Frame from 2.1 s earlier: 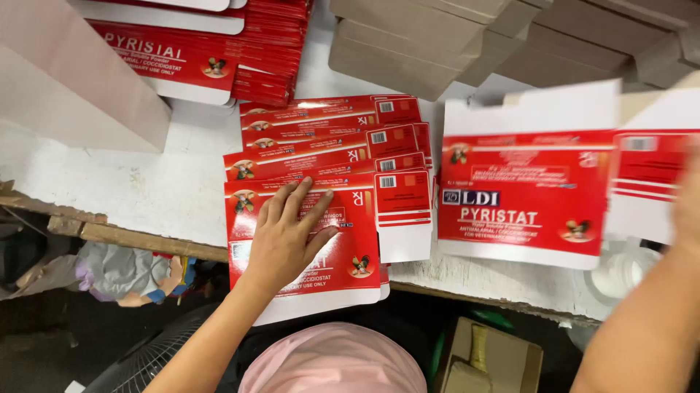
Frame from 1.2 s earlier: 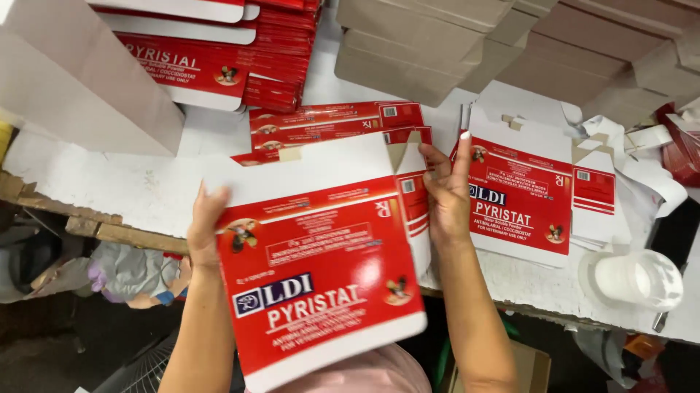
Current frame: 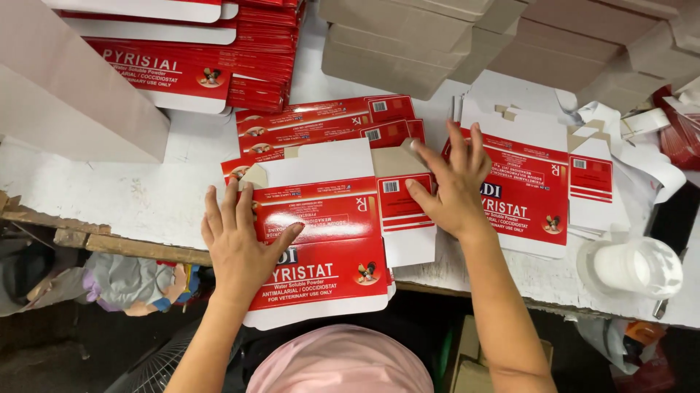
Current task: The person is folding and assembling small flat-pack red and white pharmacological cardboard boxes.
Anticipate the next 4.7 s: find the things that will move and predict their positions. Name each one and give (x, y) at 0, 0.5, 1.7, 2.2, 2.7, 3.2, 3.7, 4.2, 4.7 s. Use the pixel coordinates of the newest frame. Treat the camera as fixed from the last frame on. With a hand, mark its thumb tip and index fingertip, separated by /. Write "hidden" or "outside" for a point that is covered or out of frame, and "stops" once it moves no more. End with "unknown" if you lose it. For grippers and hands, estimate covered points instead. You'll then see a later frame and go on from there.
red and white Pyristat box: (328, 227) (330, 226) (368, 246) (382, 238) (320, 246) (321, 251) (338, 261) (319, 239) (329, 234)
left hand: (301, 229)/(245, 185) (296, 226)/(234, 185) (305, 202)/(306, 169) (319, 186)/(317, 153) (252, 192)/(248, 190) (302, 223)/(248, 174) (318, 227)/(250, 157) (318, 215)/(244, 163) (324, 209)/(276, 161)
right hand: (408, 187)/(416, 149) (291, 217)/(272, 169) (467, 166)/(512, 126) (466, 169)/(530, 125) (367, 160)/(374, 123) (375, 219)/(366, 199) (451, 176)/(468, 130) (423, 163)/(463, 125) (553, 176)/(644, 143)

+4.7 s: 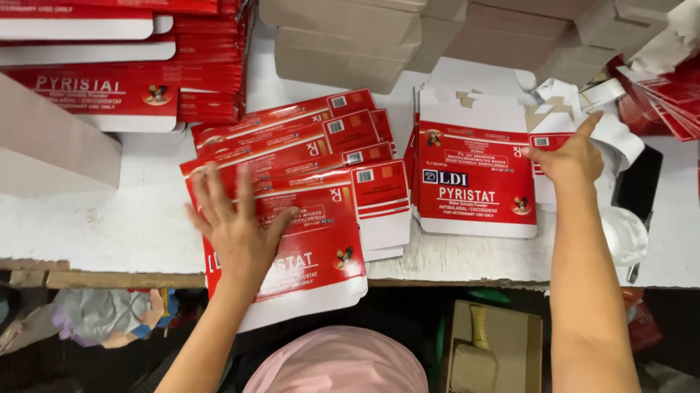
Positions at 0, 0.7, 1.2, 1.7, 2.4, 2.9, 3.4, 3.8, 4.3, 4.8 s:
red and white Pyristat box: (487, 175) (515, 132) (261, 250) (328, 252) (280, 236) (276, 228) (276, 232) (301, 229) (308, 230) (310, 229)
left hand: (294, 211)/(237, 167) (304, 222)/(296, 187) (187, 209)/(223, 179) (226, 188)/(238, 193) (273, 239)/(200, 186) (270, 236)/(208, 183) (270, 234)/(205, 183) (281, 229)/(219, 183) (287, 228)/(223, 186) (277, 225)/(219, 186)
right hand: (522, 152)/(604, 111) (646, 122)/(676, 98) (392, 172)/(446, 96) (416, 166)/(388, 136) (493, 198)/(560, 158) (580, 250)/(608, 241) (596, 256)/(615, 245) (429, 192)/(451, 156) (389, 184)/(402, 151) (248, 212)/(232, 174)

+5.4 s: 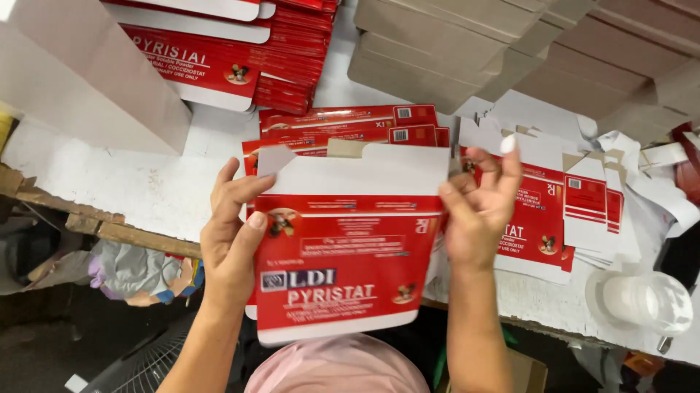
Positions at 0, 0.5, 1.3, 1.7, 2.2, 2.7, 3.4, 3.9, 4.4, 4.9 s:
red and white Pyristat box: (348, 249) (342, 264) (344, 245) (337, 249) (337, 249) (354, 268) (332, 244) (332, 230) hidden hidden
red and white Pyristat box: (530, 207) (530, 207) (530, 207) (530, 207) (530, 207) (530, 207) (530, 207) (607, 154) (305, 258) (382, 263)
left hand: (276, 212)/(274, 185) (271, 198)/(270, 199) (326, 228)/(275, 176) (331, 228)/(277, 176) (305, 217)/(308, 193) (338, 229)/(300, 184) (334, 236)/(347, 205) (351, 232)/(354, 198) (277, 220)/(291, 221) (289, 180)/(301, 187)
right hand: (445, 184)/(507, 137) (417, 186)/(427, 149) (418, 167)/(421, 135) (442, 173)/(479, 146) (437, 196)/(481, 146) (465, 190)/(467, 148) (531, 169)/(621, 142) (675, 187)/outside (442, 184)/(508, 132) (470, 185)/(480, 146)

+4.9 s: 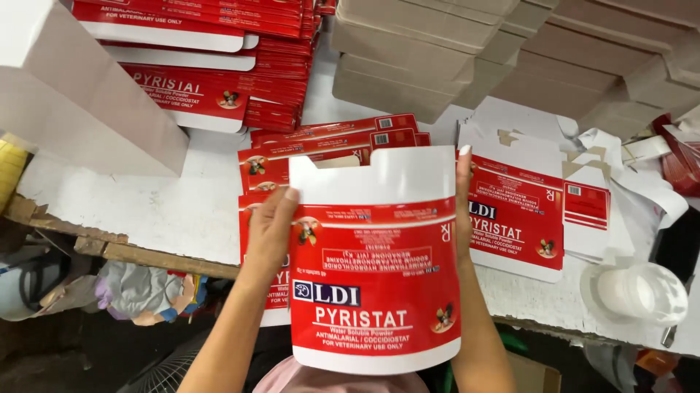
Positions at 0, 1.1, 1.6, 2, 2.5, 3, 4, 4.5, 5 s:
red and white Pyristat box: (374, 264) (343, 242) (346, 239) (343, 240) (351, 253) (338, 262) (328, 256) (336, 262) (329, 254)
left hand: (285, 192)/(298, 198) (319, 241)/(275, 195) (318, 237)/(263, 193) (318, 236)/(264, 191) (273, 224)/(276, 189) (270, 209)/(273, 206) (331, 225)/(269, 176) (330, 238)/(259, 176) (323, 229)/(270, 178)
right hand: (457, 186)/(464, 149) (432, 204)/(435, 169) (322, 221)/(303, 181) (333, 194)/(306, 159) (451, 183)/(513, 142) (411, 185)/(415, 157) (375, 221)/(360, 198) (462, 196)/(491, 160) (406, 193)/(442, 156)

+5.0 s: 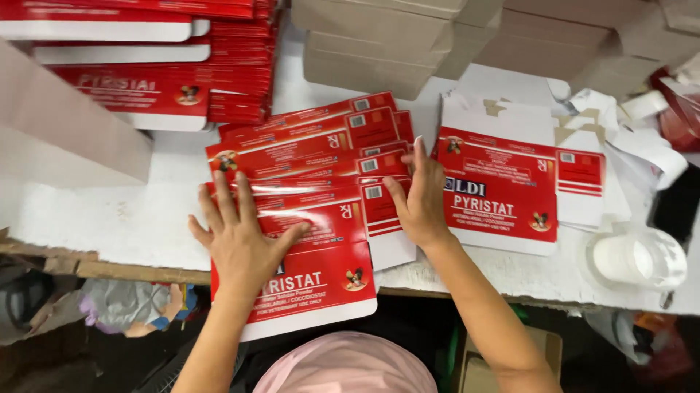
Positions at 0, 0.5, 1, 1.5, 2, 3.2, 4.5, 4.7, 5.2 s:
red and white Pyristat box: (312, 251) (326, 244) (316, 245) hidden hidden hidden hidden hidden hidden
red and white Pyristat box: (509, 183) (509, 183) (565, 90) (301, 252) (315, 265) (294, 228) (296, 228) (307, 233) (325, 232)
left hand: (303, 225)/(239, 177) (322, 227)/(257, 173) (306, 232)/(326, 199) (218, 237)/(209, 218) (226, 218)/(229, 217) (283, 237)/(225, 188) (288, 239)/(229, 190) (295, 235)/(237, 191) (301, 232)/(247, 191)
right hand: (387, 180)/(421, 136) (548, 177)/(643, 140) (598, 177)/(690, 118) (422, 185)/(462, 125) (442, 180)/(426, 173) (603, 265)/outside (670, 292)/(670, 267) (517, 233)/(530, 195) (410, 186)/(418, 149)

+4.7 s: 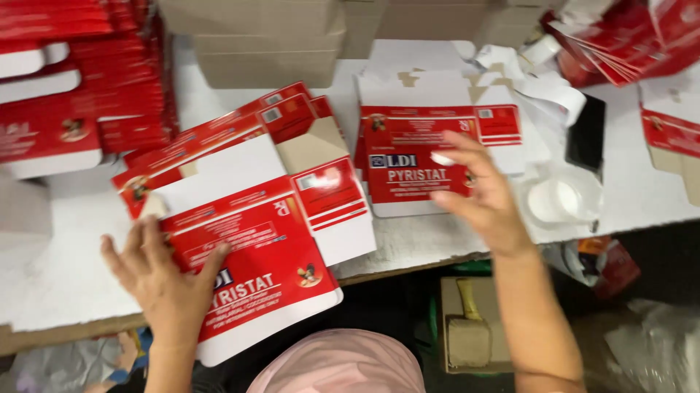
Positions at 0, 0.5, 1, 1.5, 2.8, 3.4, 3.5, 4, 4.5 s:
red and white Pyristat box: (252, 246) (260, 241) (250, 245) (250, 243) (228, 271) (262, 282) (255, 274) (246, 264) (249, 263)
left hand: (229, 252)/(151, 221) (234, 247)/(165, 218) (224, 248)/(146, 221) (230, 245)/(146, 220) (136, 272)/(122, 252) (170, 245)/(173, 248) (148, 242)/(151, 242) (247, 244)/(175, 213) (244, 242)/(172, 209)
right hand: (437, 199)/(439, 160) (336, 176)/(333, 138) (207, 243)/(177, 199) (258, 190)/(235, 141) (307, 172)/(348, 111) (302, 171)/(299, 123) (283, 171)/(283, 124) (287, 210)/(260, 177) (300, 229)/(266, 211)

